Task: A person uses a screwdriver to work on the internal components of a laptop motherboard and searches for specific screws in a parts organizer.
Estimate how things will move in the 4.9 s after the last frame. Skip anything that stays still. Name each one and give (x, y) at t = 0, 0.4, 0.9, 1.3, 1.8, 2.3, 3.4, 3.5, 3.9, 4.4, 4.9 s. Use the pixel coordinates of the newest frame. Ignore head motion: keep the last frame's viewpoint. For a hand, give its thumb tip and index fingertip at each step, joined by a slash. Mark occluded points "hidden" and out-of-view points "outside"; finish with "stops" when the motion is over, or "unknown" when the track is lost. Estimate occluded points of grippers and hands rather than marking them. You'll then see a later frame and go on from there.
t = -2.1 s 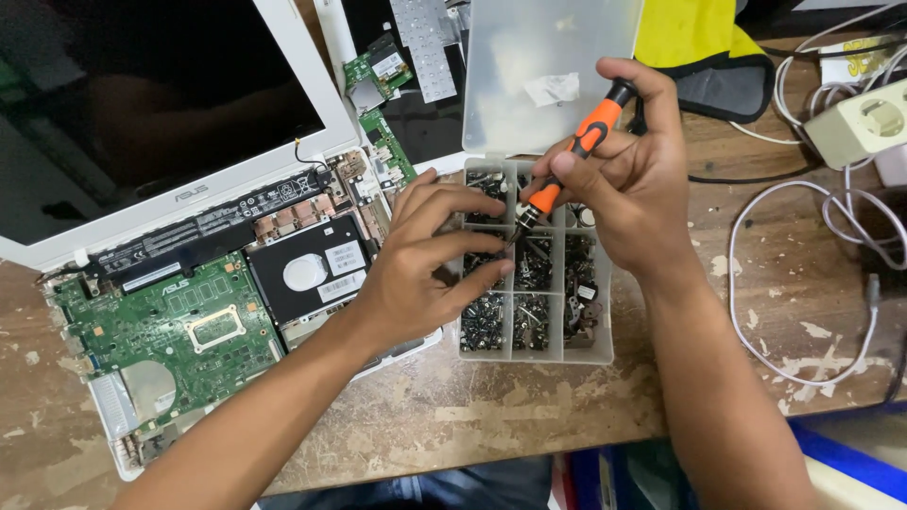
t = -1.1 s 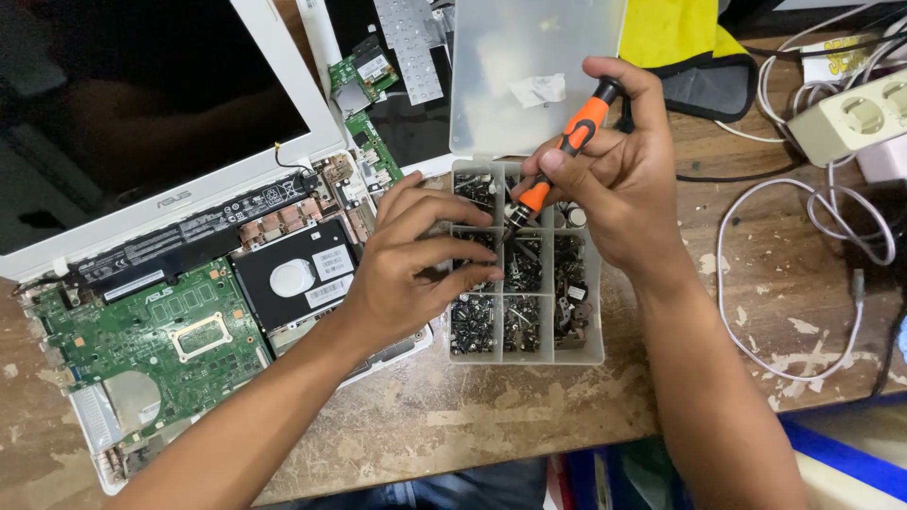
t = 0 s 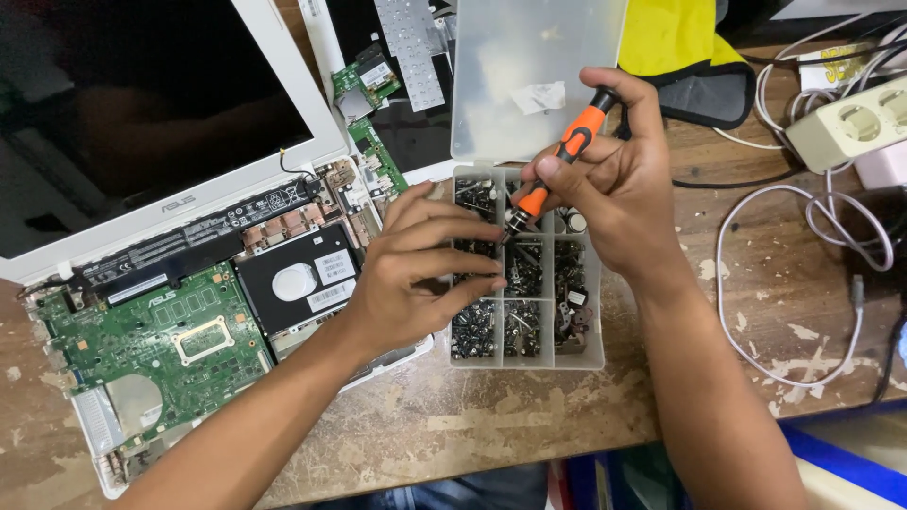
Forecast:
left hand: (506, 286)/(500, 272) (504, 282)/(502, 263) (501, 278)/(498, 262) (502, 277)/(495, 261) (501, 281)/(493, 263) (508, 300)/(506, 265) (502, 272)/(496, 244) (503, 283)/(494, 245) (493, 256)/(486, 245) (490, 253)/(484, 240) (482, 243)/(470, 238)
right hand: (543, 162)/(584, 84) (528, 174)/(572, 89) (539, 164)/(582, 82) (545, 169)/(588, 84) (537, 178)/(584, 86) (553, 159)/(597, 78) (546, 164)/(605, 78) (546, 165)/(604, 77) (540, 169)/(599, 80) (538, 175)/(606, 84) (525, 199)/(617, 84)

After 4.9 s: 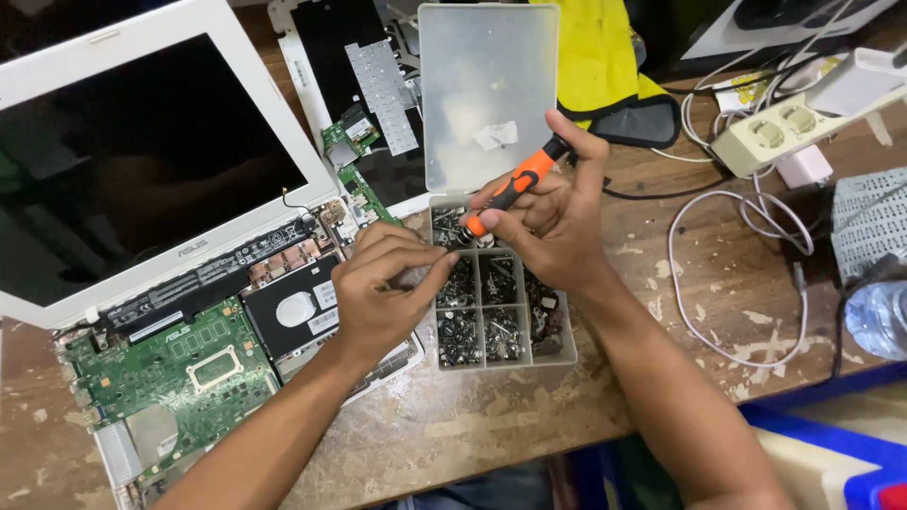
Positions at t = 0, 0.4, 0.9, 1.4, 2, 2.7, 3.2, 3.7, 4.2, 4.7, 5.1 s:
orange and black screwdriver: (513, 186) (511, 199) (196, 358) (115, 407) (121, 444) (155, 345) (131, 324) (34, 342) (10, 363) (20, 357) (43, 339)
left hand: (456, 258)/(445, 254) (363, 377)/(337, 358) (83, 489)/(82, 472) (62, 504)/(65, 479) (99, 493)/(87, 469) (118, 479)/(94, 429) (147, 456)/(135, 393) (132, 456)/(121, 399) (140, 458)/(122, 395) (136, 458)/(119, 400) (104, 460)/(82, 416)
right hand: (485, 216)/(544, 120) (494, 204)/(547, 132) (199, 377)/(175, 294) (137, 429)/(79, 370) (137, 464)/(88, 404) (176, 348)/(121, 312) (153, 336)/(105, 298) (79, 352)/outside (87, 369)/outside (83, 362)/outside (94, 355)/outside

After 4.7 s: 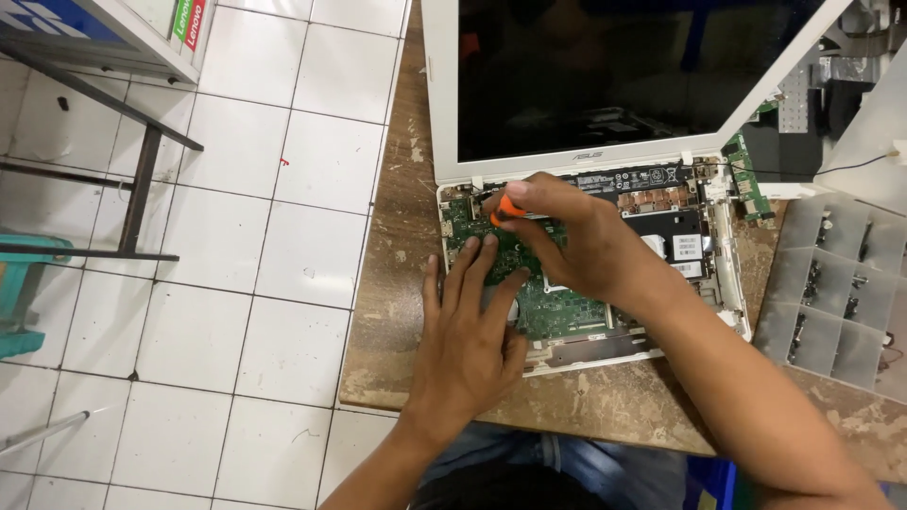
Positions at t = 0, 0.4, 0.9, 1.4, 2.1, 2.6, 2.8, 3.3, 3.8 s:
orange and black screwdriver: (507, 207) (520, 197) (514, 205) (501, 206) (510, 208) (527, 197) (505, 205) (509, 209) (510, 194)
left hand: (512, 328)/(525, 273) (491, 320)/(504, 276) (449, 315)/(414, 249) (444, 311)/(420, 246) (457, 317)/(464, 249) (463, 313)/(470, 249) stops
right hand: (510, 228)/(514, 189) (502, 223)/(524, 171) (495, 240)/(524, 189) (496, 224)/(493, 180) (501, 224)/(509, 185) (494, 225)/(527, 184) (499, 221)/(497, 182) (490, 233)/(496, 210) (505, 214)/(508, 162)

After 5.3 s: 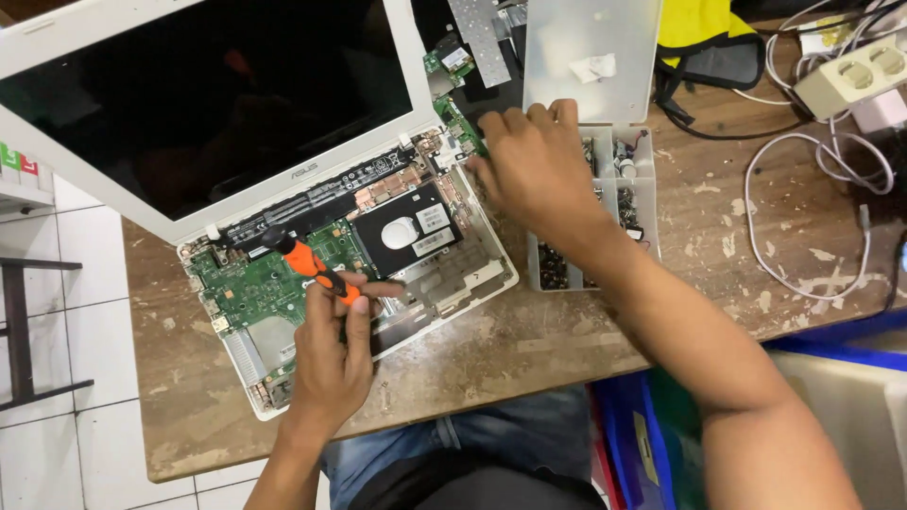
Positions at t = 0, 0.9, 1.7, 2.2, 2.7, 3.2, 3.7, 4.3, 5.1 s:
orange and black screwdriver: (323, 275) (363, 308) (370, 236) (397, 214) (404, 221) (441, 238) (443, 233) (440, 236) (435, 231)
narrow green circuit board: (456, 108) (527, 135) (474, 229) (471, 213) (464, 214) (470, 221) stops
left hand: (364, 299)/(367, 288) (430, 333)/(391, 338) (439, 284)/(402, 283) (463, 270)/(430, 252) (456, 270)/(424, 256) (468, 299)/(430, 275) (465, 294)/(432, 275) (467, 292)/(432, 279) (465, 294)/(430, 267)
right hand: (466, 162)/(489, 139) (571, 196)/(573, 168) (485, 174)/(444, 148) (461, 165)/(441, 141) (457, 179)/(433, 146) (466, 176)/(433, 154) (469, 175)/(431, 147) (468, 180)/(432, 151) (468, 202)/(432, 147)

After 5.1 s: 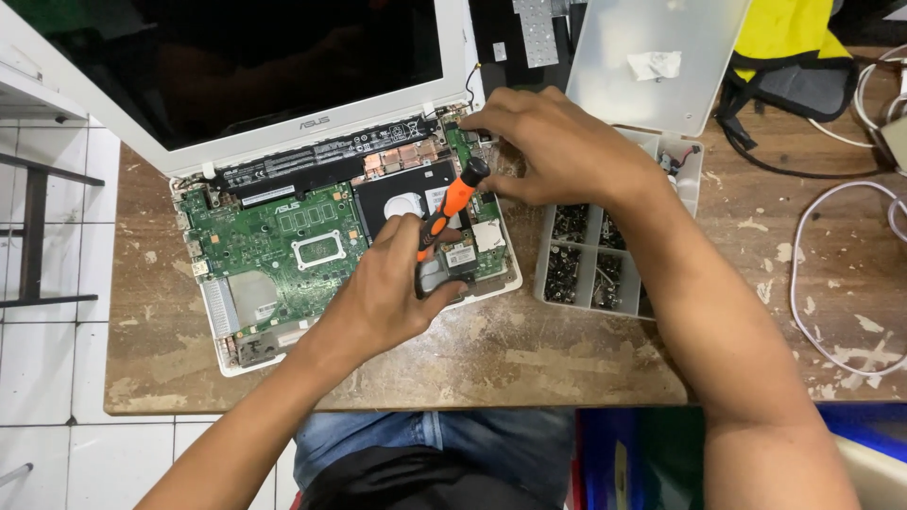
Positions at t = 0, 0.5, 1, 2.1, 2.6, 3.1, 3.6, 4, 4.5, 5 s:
orange and black screwdriver: (444, 215) (455, 227) (440, 160) (476, 231) (585, 201) (563, 213) (569, 207) (689, 229) (703, 181) (755, 216)
narrow green circuit board: (482, 210) (482, 217) (479, 202) (480, 184) stops
left hand: (463, 289)/(431, 254) (460, 290)/(430, 258) (457, 240)/(426, 215) (442, 251)/(435, 240) (422, 199)/(421, 192) (411, 234)/(407, 226) (440, 285)/(452, 253) (439, 276)/(451, 241) (474, 270)/(481, 252) (594, 319)/(631, 251)
right hand: (486, 191)/(459, 124) (516, 181)/(460, 123) (494, 189)/(481, 129) (485, 271)/(462, 237) (581, 216)/(582, 202) (547, 216)/(555, 213) (555, 208)/(564, 204) (669, 261)/(693, 225) (676, 181)/(692, 166) (712, 228)/(740, 221)

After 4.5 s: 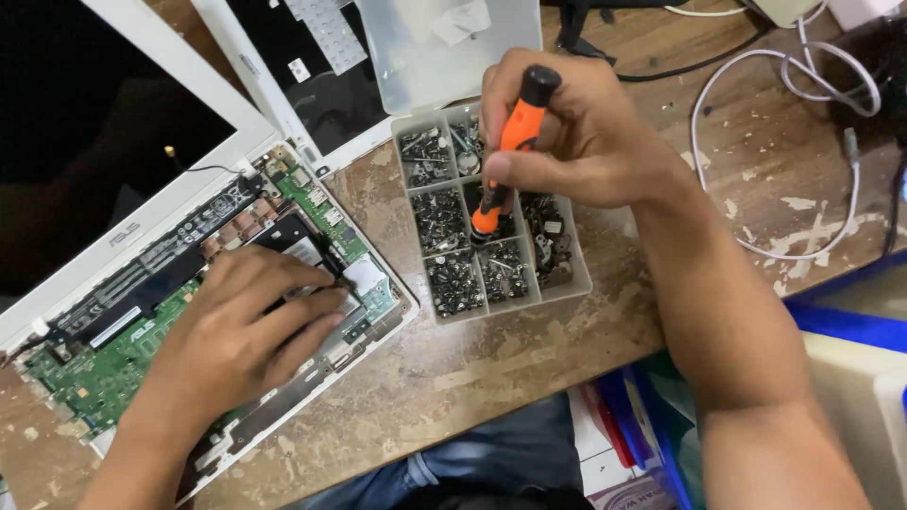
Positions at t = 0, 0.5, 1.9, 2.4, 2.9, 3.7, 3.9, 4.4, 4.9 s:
orange and black screwdriver: (510, 156) (576, 177) (537, 232) (584, 209) (572, 191) (559, 193) (591, 170) (572, 110) (531, 147)
left hand: (342, 324)/(339, 305) (483, 330)/(501, 238) (481, 328)/(473, 244) (482, 295)/(481, 249) (480, 295)/(473, 272) (471, 277)/(469, 264) (477, 290)/(470, 280) (465, 260)/(444, 192) (461, 254)/(443, 194)
right hand: (482, 168)/(493, 144) (536, 209)/(563, 189) (525, 249)/(543, 240) (536, 230)/(588, 209) (540, 197)/(571, 176) (514, 204)/(562, 187) (543, 167)/(590, 161) (519, 87)/(549, 117) (474, 146)/(517, 160)

